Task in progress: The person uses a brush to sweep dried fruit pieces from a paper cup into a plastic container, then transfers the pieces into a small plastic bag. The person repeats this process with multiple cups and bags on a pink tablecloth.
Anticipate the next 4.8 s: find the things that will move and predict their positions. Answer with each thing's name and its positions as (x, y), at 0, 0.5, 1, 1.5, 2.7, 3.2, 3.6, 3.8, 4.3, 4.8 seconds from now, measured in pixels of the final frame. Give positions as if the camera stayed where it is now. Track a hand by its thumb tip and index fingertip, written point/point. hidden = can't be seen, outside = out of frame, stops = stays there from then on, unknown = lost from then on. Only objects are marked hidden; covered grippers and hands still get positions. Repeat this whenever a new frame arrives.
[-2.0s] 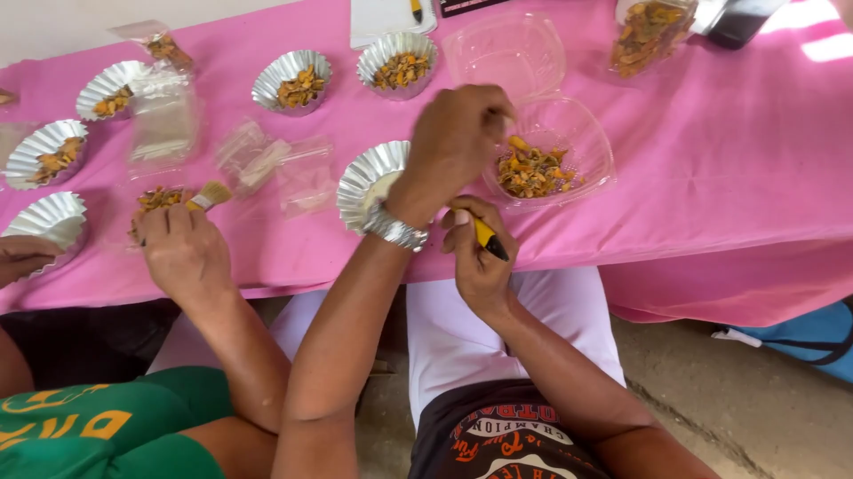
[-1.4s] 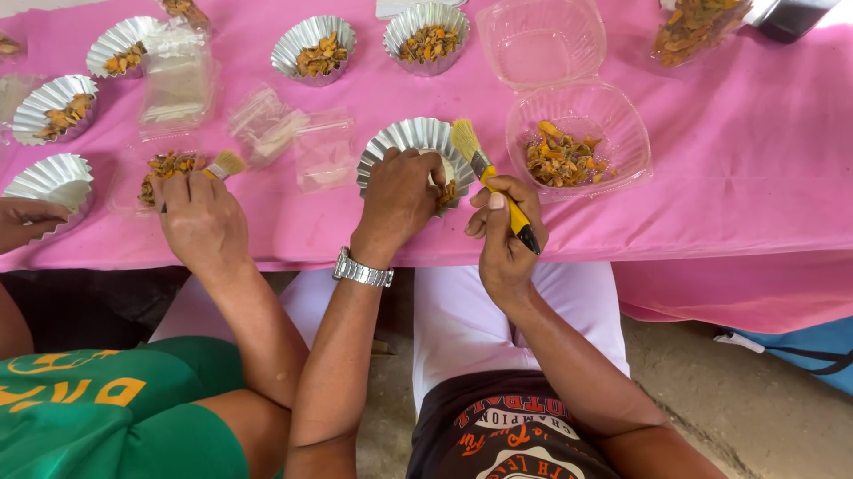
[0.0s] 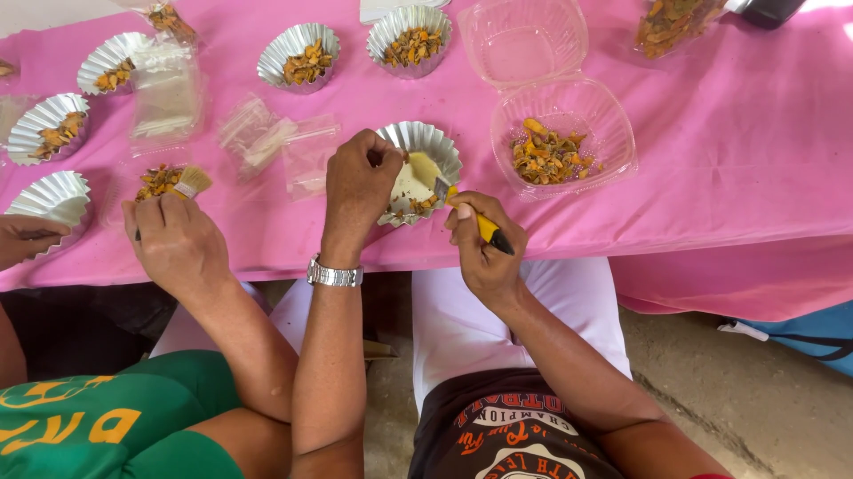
yellow-handled paintbrush: (457, 201) (459, 205) (486, 219) (474, 186) (458, 202) (463, 198) (477, 220) (490, 213) (489, 177) (481, 178)
left hand: (394, 157)/(396, 162) (399, 147)/(407, 152) (506, 115)/(516, 136) (439, 190)/(441, 186) (400, 161)/(402, 165) (402, 162)/(405, 166) (505, 131)/(497, 133) (519, 123)/(528, 116) (422, 187)/(425, 181) (425, 191)/(422, 190)
right hand: (467, 209)/(451, 202) (469, 211)/(453, 205) (472, 208)/(462, 200) (482, 200)/(471, 186) (465, 209)/(449, 204) (472, 218)/(458, 204) (467, 205)/(453, 199) (478, 198)/(463, 191) (493, 197)/(484, 177) (485, 198)/(476, 182)

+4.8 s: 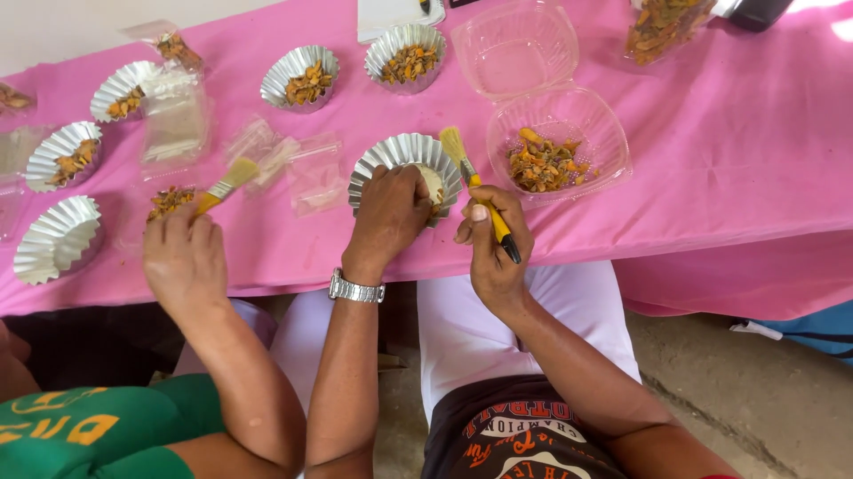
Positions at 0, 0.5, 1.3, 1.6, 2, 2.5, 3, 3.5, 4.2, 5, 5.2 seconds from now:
yellow-handled paintbrush: (478, 190) (458, 207) (457, 204) (457, 207) (451, 212) (471, 202) (458, 226) (455, 216) (547, 190) (564, 182) (570, 178)
dried orange fruit piece: hidden (411, 166) (406, 167) (404, 168) (404, 166) (406, 170) (385, 172) hidden hidden hidden hidden
left hand: (426, 204)/(423, 203) (410, 172)/(409, 164) (401, 180)/(404, 184) (397, 165)/(402, 170) (396, 168)/(401, 171) (398, 167)/(401, 166) (385, 165)/(389, 167) (395, 173)/(393, 170) (459, 152)/(458, 151) (428, 212)/(432, 207) (411, 215)/(429, 217)
right hand: (483, 210)/(473, 194) (466, 221)/(453, 212) (466, 224)/(454, 214) (465, 225)/(450, 214) (458, 225)/(443, 217) (488, 224)/(471, 206) (476, 241)/(457, 231) (469, 235)/(453, 227) (572, 208)/(548, 197) (593, 195)/(576, 186) (596, 193)/(585, 185)

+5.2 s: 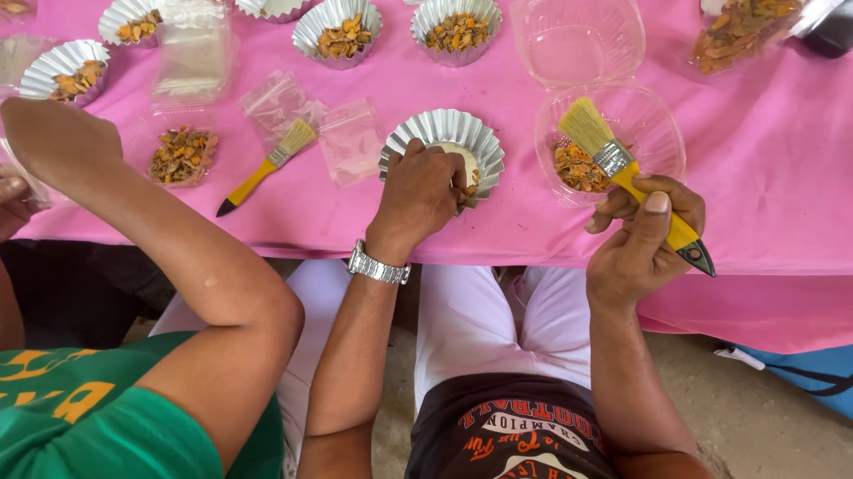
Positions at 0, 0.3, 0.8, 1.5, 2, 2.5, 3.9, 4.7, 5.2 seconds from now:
yellow-handled paintbrush: (632, 180) (593, 184) (523, 198) (525, 201) (525, 203) (523, 199) (558, 184) (551, 183) (516, 213)
left hand: (441, 194)/(460, 199) (454, 173)/(452, 175) (459, 151)/(459, 155) (455, 149)/(452, 153) (467, 149)/(465, 154) (463, 147)/(462, 153) (501, 106)/(507, 109) (461, 191)/(459, 188) (452, 157)/(450, 148)
right hand: (660, 200)/(645, 189) (620, 202)/(602, 193) (533, 221)/(518, 206) (537, 213)/(520, 204) (549, 213)/(527, 202) (531, 219)/(520, 202) (564, 207)/(558, 186) (560, 203)/(552, 186) (526, 229)/(509, 218)

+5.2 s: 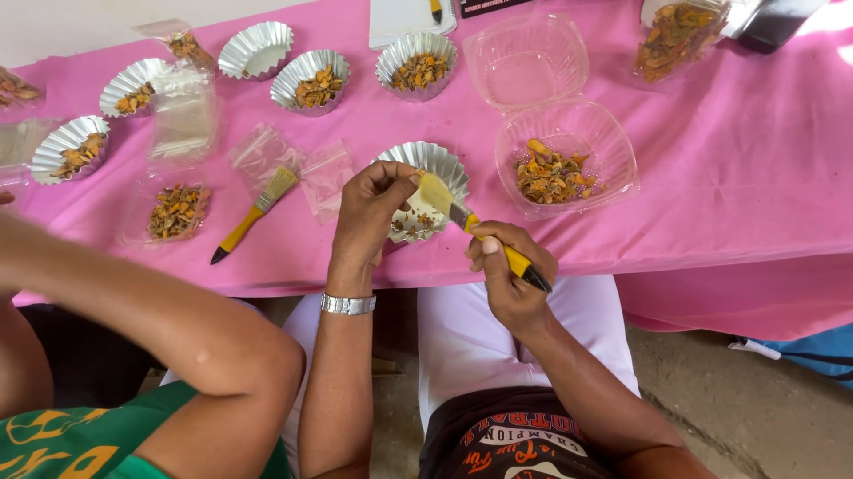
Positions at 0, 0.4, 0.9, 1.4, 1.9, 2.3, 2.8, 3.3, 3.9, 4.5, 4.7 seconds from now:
yellow-handled paintbrush: (478, 228) (478, 218) (483, 226) (463, 224) (488, 225) (488, 230) (472, 228) (588, 186) (605, 182) (492, 207) (478, 223)
left hand: (419, 182)/(416, 174) (419, 187)/(418, 178) (410, 187)/(412, 176) (409, 185)/(408, 178) (419, 189)/(413, 180) (409, 188)/(402, 181) (411, 185)/(394, 184) (502, 164)/(504, 159) (396, 190)/(401, 184) (421, 179)/(421, 188) (417, 173)/(421, 182)
right hand: (489, 241)/(473, 232) (487, 238)/(472, 226) (492, 234)/(475, 228) (470, 235)/(455, 228) (505, 240)/(485, 231) (508, 237)/(489, 235) (485, 239)/(468, 235) (606, 205)/(590, 191) (631, 196)/(611, 183) (500, 229)/(489, 217) (486, 232)/(471, 227)

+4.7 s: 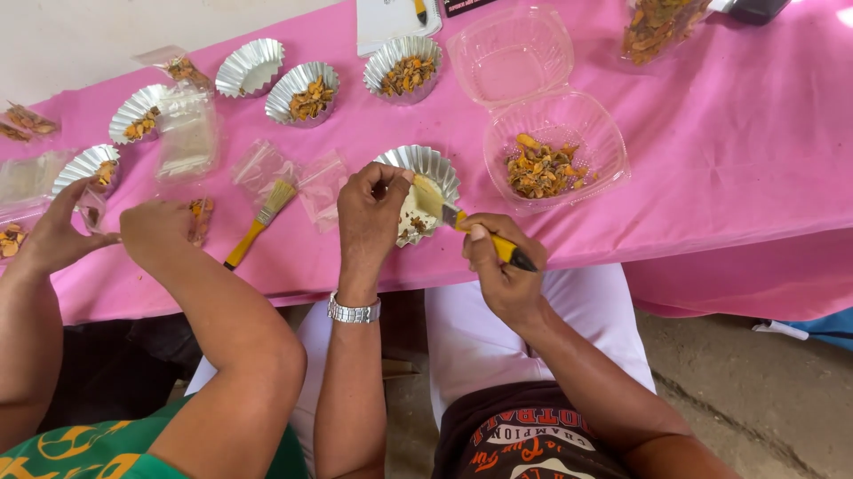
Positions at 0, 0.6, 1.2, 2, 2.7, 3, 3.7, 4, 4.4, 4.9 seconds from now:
yellow-handled paintbrush: (468, 222) (485, 208) (556, 182) (614, 167) (520, 200) (469, 223) (474, 221) (485, 206) (481, 200) (544, 187)
left hand: (408, 176)/(413, 185) (407, 173)/(412, 184) (451, 156)/(452, 159) (400, 219)/(409, 210) (407, 201)/(407, 202) (400, 198)/(396, 198) (406, 200)/(405, 202) (403, 198)/(402, 201) (402, 196)/(403, 198) (431, 178)/(433, 174)
right hand: (477, 230)/(461, 226) (498, 225)/(481, 216) (583, 193)/(560, 184) (645, 181)/(629, 174) (536, 213)/(523, 203) (479, 231)/(463, 227) (477, 235)/(461, 229) (499, 217)/(482, 213) (507, 198)/(487, 193) (578, 190)/(564, 189)

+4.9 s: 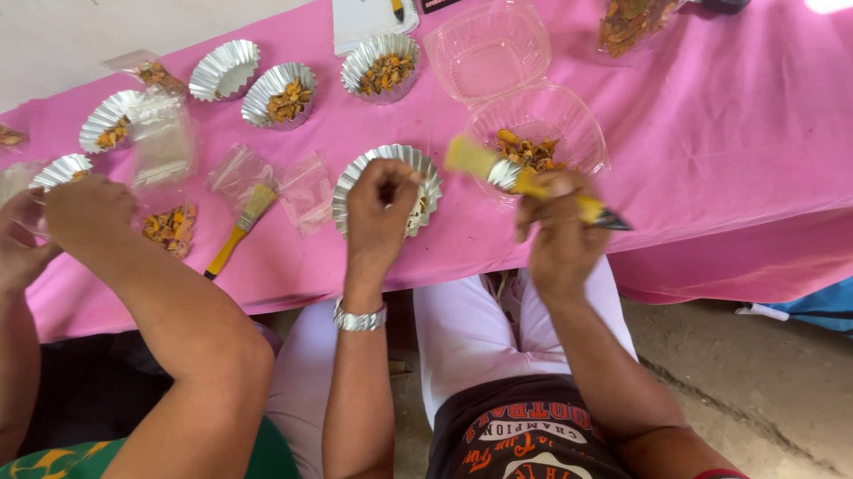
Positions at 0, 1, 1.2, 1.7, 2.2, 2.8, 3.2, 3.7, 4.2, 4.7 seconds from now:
yellow-handled paintbrush: (529, 184) (573, 162) (565, 166) (437, 227) (447, 224) (577, 171) (553, 174) (535, 180) (453, 218) (455, 235)
left hand: (415, 178)/(418, 174) (392, 224)/(397, 224) (385, 221)/(393, 225) (388, 188)/(389, 190) (390, 191)/(389, 194) (504, 156)/(490, 160) (393, 223)/(399, 215) (390, 228)/(390, 223) (389, 201)/(384, 194) (392, 187)/(379, 177)
right hand: (563, 186)/(549, 185) (607, 164)/(586, 167) (594, 170)/(576, 171) (446, 238)/(432, 231) (454, 237)/(440, 229) (606, 181)/(582, 172) (576, 185)/(555, 176) (553, 187)/(536, 180) (463, 237)/(450, 228) (466, 236)/(449, 237)

